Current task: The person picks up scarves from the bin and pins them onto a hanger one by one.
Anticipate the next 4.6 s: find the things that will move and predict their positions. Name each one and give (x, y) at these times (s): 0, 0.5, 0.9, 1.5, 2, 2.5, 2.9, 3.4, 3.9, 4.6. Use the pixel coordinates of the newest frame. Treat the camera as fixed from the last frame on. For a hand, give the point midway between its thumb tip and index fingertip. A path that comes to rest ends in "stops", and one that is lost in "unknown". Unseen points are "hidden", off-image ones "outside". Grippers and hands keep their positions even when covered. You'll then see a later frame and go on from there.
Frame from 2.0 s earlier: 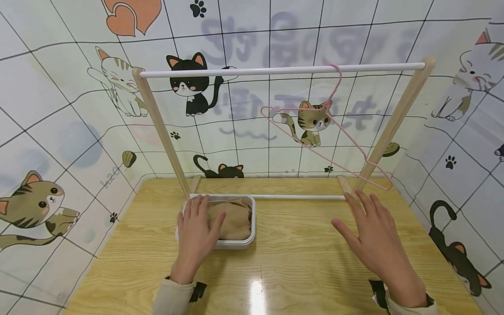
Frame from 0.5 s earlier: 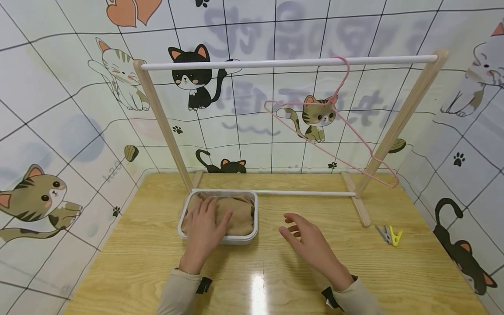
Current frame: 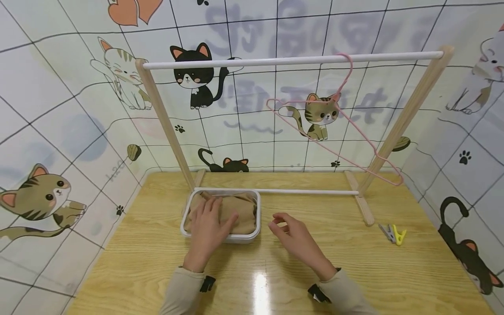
tan scarf: (232, 213) (232, 213) (232, 213) (229, 212) (228, 213) (228, 213) (227, 209) (226, 200) (223, 197) (223, 196)
left hand: (232, 207) (236, 211) (237, 214) (236, 212) (235, 218) (228, 203) (223, 194) (213, 187) (206, 183) (203, 183)
right hand: (273, 220) (263, 220) (258, 220) (257, 222) (258, 221) (257, 222) (258, 222) (259, 221) (261, 220) (283, 211)

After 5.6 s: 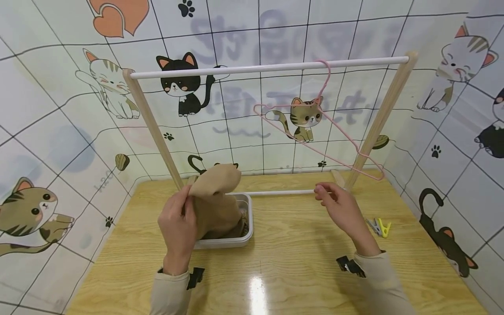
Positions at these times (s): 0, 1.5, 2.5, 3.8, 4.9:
pink wire hanger: (320, 126) (320, 126) (317, 126) (309, 126) (305, 125)
right hand: (320, 186) (379, 168) (365, 151) (354, 158) (345, 163)

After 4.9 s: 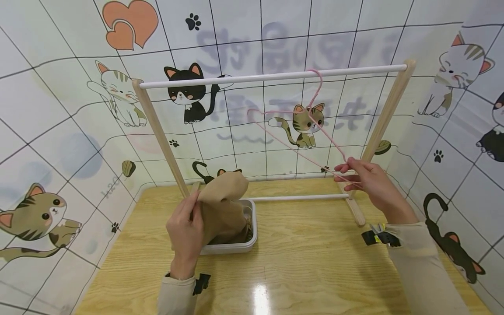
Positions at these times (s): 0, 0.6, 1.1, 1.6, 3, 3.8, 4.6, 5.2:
pink wire hanger: (307, 130) (312, 131) (314, 129) (315, 125) (305, 128) (284, 147) (257, 170) (245, 173)
left hand: (203, 195) (203, 196) (202, 196) (202, 196) (200, 197) (196, 195) (195, 196) (203, 184)
right hand: (347, 167) (351, 163) (355, 164) (359, 163) (356, 172) (338, 187) (311, 203) (301, 207)

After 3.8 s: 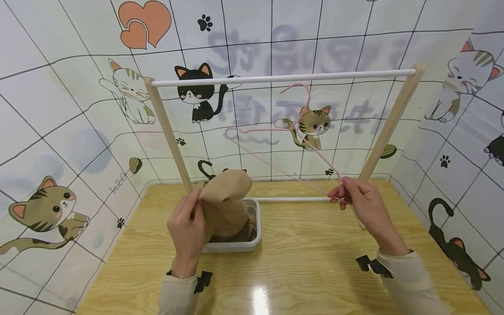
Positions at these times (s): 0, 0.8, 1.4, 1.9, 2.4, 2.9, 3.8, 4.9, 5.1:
tan scarf: (224, 207) (226, 206) (228, 203) (233, 199) (240, 202) (245, 205) (240, 208) stops
pink wire hanger: (291, 148) (264, 170) (252, 173) (253, 171) (253, 170) (251, 172) (252, 176) stops
left hand: (204, 193) (203, 194) (212, 182) (225, 171) (245, 169) (262, 173) (199, 170) (198, 174) (201, 187)
right hand: (345, 189) (317, 204) (307, 208) stops

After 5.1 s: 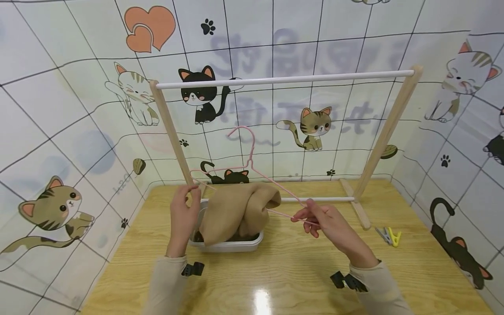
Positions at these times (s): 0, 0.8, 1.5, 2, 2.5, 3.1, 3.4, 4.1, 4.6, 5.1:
tan scarf: (239, 211) (242, 206) (237, 204) (239, 202) (242, 204) (242, 205) (242, 206) (249, 213) stops
white plastic bin: (225, 227) (225, 227) (225, 227) (225, 227) (225, 227) (225, 227) (225, 227) (225, 227) (225, 227) (235, 233)
left hand: (202, 188) (228, 218) (227, 194) (231, 177) (243, 181) (259, 202) (258, 193) (261, 195) (197, 208) (202, 222)

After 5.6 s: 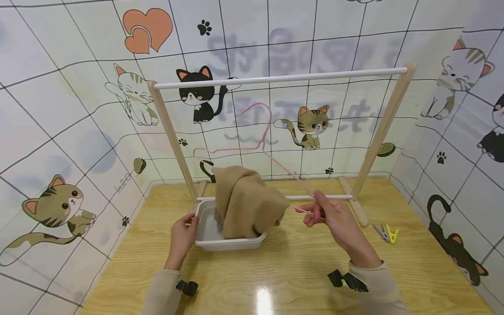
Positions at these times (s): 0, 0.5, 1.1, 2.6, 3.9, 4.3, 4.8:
tan scarf: (248, 202) (257, 198) (269, 197) (277, 229) (272, 236) stops
pink wire hanger: (260, 164) (271, 159) (291, 156) (288, 176) (276, 181) stops
white plastic bin: (232, 225) (229, 219) (224, 216) (218, 217) stops
left hand: (199, 217) (196, 211) (192, 208) (207, 182) (203, 204) (245, 218) (243, 213)
right hand: (318, 207) (332, 204) (355, 204) (360, 210) (340, 201) stops

